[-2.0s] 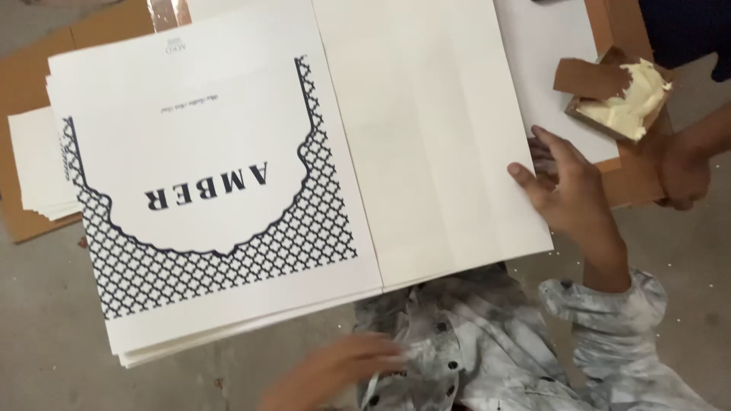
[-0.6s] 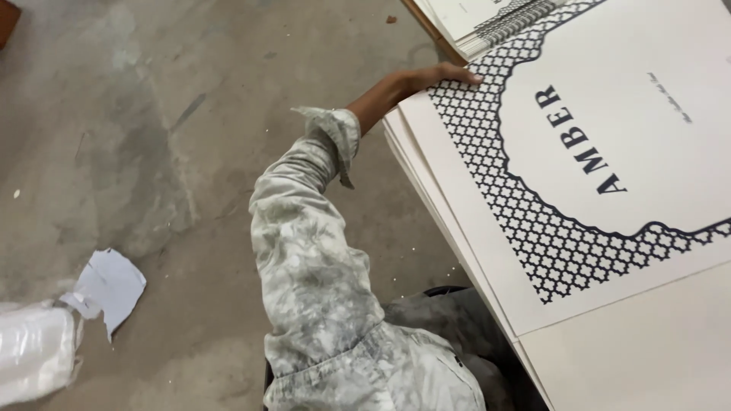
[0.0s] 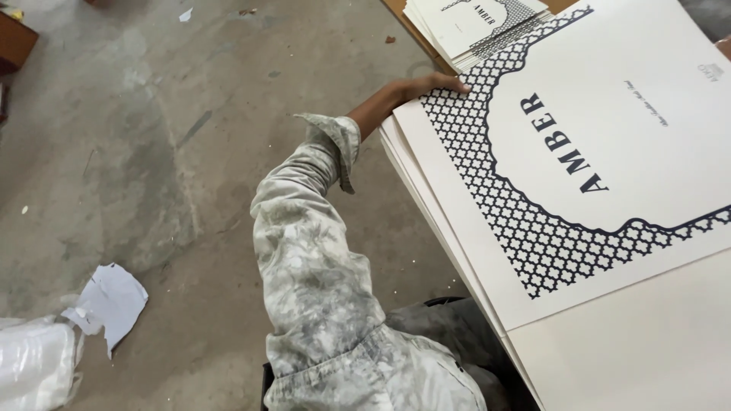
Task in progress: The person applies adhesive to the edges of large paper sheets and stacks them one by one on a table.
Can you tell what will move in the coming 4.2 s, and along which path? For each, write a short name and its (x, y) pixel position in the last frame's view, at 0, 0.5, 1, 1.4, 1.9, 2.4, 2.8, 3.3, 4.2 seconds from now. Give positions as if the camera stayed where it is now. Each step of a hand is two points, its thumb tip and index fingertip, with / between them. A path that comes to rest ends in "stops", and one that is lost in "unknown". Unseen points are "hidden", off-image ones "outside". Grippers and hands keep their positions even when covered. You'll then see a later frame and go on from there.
stack of large white AMBER-printed paper sheets: (640, 217) (607, 255) (546, 238) (609, 229) (553, 235) (556, 232) (571, 226) (557, 233) (550, 231)
left hand: (465, 89)/(466, 101) (579, 113)/(610, 49) outside outside outside outside outside outside outside

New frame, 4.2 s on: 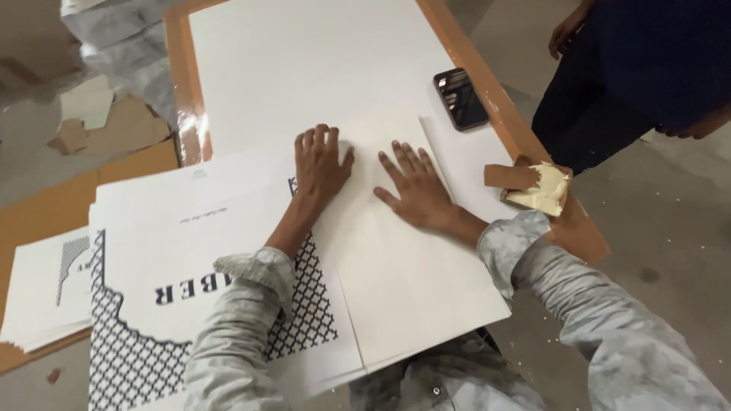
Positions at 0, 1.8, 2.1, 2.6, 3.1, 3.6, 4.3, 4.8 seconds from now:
stack of large white AMBER-printed paper sheets: (291, 263) (283, 252) stops
left hand: (353, 152)/(332, 130) (368, 191)/(329, 154) stops

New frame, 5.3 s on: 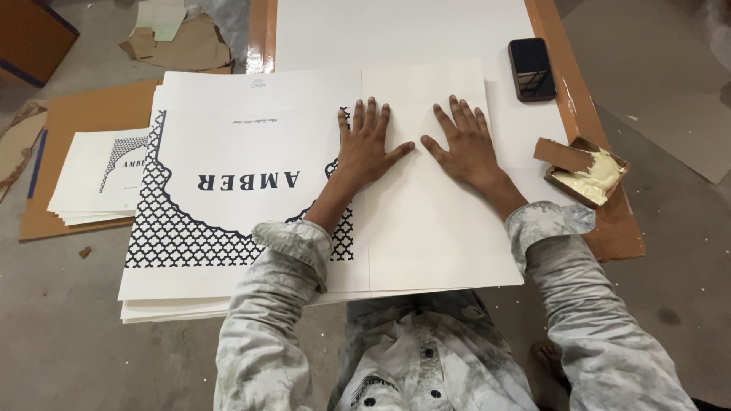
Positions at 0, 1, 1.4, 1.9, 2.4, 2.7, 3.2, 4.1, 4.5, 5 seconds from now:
stack of large white AMBER-printed paper sheets: (320, 183) (326, 178) (327, 176) (326, 172) (325, 170) (325, 171) (325, 167) (318, 166) stops
small cardboard box of cream adhesive: (588, 172) (588, 172) (588, 172) (588, 172) (584, 156) (580, 151) (577, 145) (573, 142) stops
left hand: (414, 145)/(384, 104) (377, 122)/(366, 100) (378, 120)/(365, 97) (377, 123)/(362, 99) (377, 123)/(359, 99) (377, 124)/(358, 100) stops
right hand: (423, 139)/(437, 104) (469, 175)/(504, 165) (472, 177)/(502, 165) (601, 218)/(673, 144) (563, 187)/(642, 145) (560, 189)/(631, 146) (565, 176)/(589, 152) (562, 173)/(573, 158) (564, 174)/(581, 159) (571, 173)/(581, 154)

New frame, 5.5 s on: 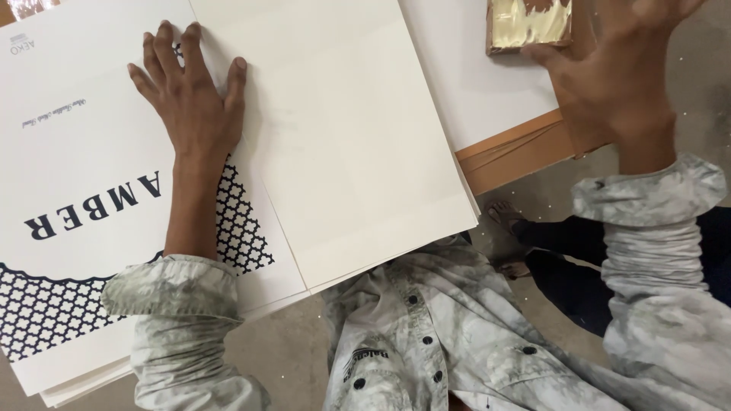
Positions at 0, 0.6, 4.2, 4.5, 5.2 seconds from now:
stack of large white AMBER-printed paper sheets: (183, 152) (184, 149) hidden hidden (153, 166)
small cardboard box of cream adhesive: (529, 19) (531, 21) (551, 15) stops
right hand: (543, 62)/outside (542, 72)/(557, 45) (498, 169)/(452, 167) (487, 138)/(441, 122) (513, 204)/(447, 186)

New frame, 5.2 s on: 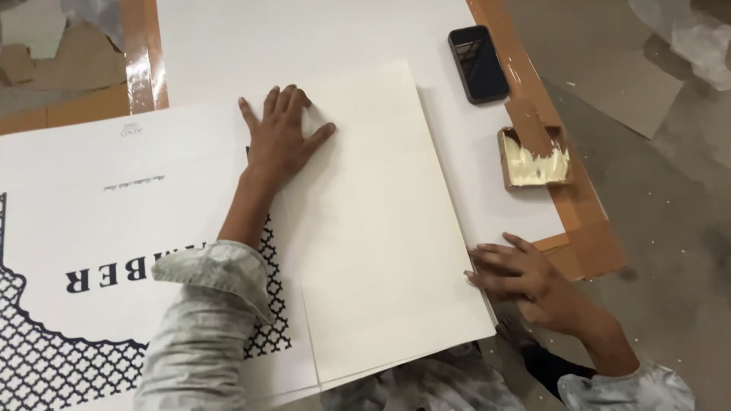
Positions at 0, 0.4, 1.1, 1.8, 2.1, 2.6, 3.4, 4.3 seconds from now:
stack of large white AMBER-printed paper sheets: (228, 240) (243, 239) (247, 227) (251, 232) (248, 231) (248, 233) (245, 239) (247, 232)
left hand: (334, 136)/(307, 110) (336, 129)/(310, 109) (342, 129)/(317, 108) (342, 130)/(318, 109) (342, 130)/(317, 109) (340, 129)/(315, 108) (339, 137)/(324, 102) (342, 132)/(326, 97)
right hand: (528, 300)/(469, 278) (535, 324)/(489, 322) (540, 325)/(489, 317) (516, 307)/(493, 286) (530, 311)/(509, 293) (534, 317)/(504, 291) (430, 92)/(407, 69) (479, 181)/(436, 159)

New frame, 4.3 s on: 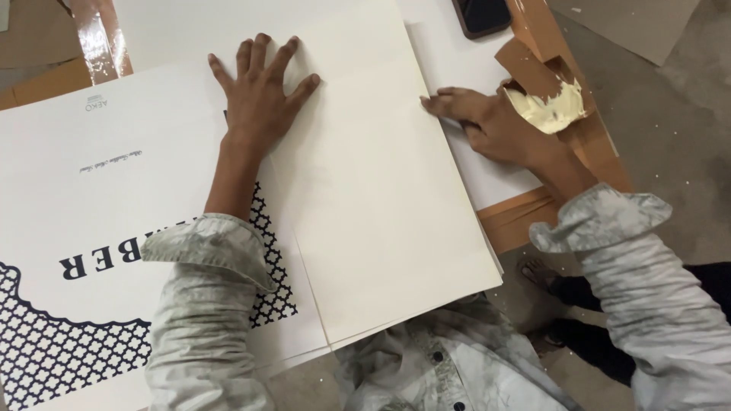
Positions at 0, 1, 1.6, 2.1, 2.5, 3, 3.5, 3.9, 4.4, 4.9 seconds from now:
right hand: (474, 122)/(425, 101) (500, 181)/(454, 156) (559, 294)/(503, 285) (401, 10)/outside (401, 4)/outside (406, 13)/outside (408, 2)/outside (432, 51)/(401, 58) (436, 64)/(405, 61) (422, 20)/outside

